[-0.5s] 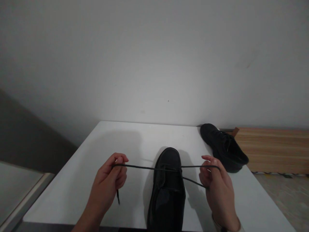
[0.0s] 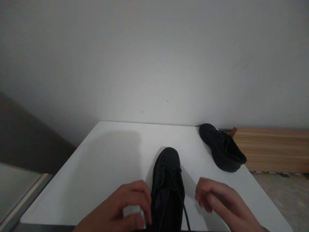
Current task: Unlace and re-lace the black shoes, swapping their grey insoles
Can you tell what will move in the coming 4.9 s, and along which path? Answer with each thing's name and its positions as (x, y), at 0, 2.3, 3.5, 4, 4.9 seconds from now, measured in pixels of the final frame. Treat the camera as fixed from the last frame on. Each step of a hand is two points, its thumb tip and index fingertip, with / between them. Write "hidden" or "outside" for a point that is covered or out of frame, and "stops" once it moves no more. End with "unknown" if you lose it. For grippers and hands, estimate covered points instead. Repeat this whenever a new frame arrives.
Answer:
black leather shoe: (167, 190) (164, 197) (157, 206) (161, 196) (167, 193)
black shoelace: (176, 188) (224, 180) (65, 187) (77, 187) (69, 192)
left hand: (151, 200)/(153, 211) (165, 182)/(166, 180) (20, 172)/(41, 181) (63, 172)/(71, 175) outside/(170, 218)

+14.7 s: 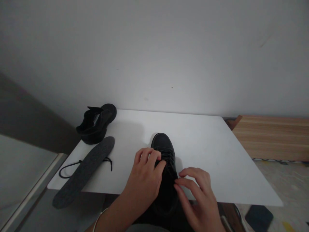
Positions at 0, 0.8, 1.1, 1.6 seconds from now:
black shoelace: (167, 161) (168, 171) (169, 172) (166, 179)
left hand: (160, 167)/(165, 167) (159, 168)/(165, 170) (159, 167)/(164, 170) (154, 180)/(161, 183)
right hand: (180, 187)/(175, 185) (178, 177)/(174, 175) (182, 181)/(178, 181) (202, 187)/(192, 183)

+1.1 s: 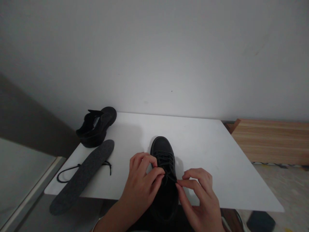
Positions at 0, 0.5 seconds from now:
black shoelace: (168, 176) (165, 184)
left hand: (159, 171)/(164, 174) (154, 185)/(161, 188)
right hand: (181, 185)/(178, 185) (202, 192)/(192, 188)

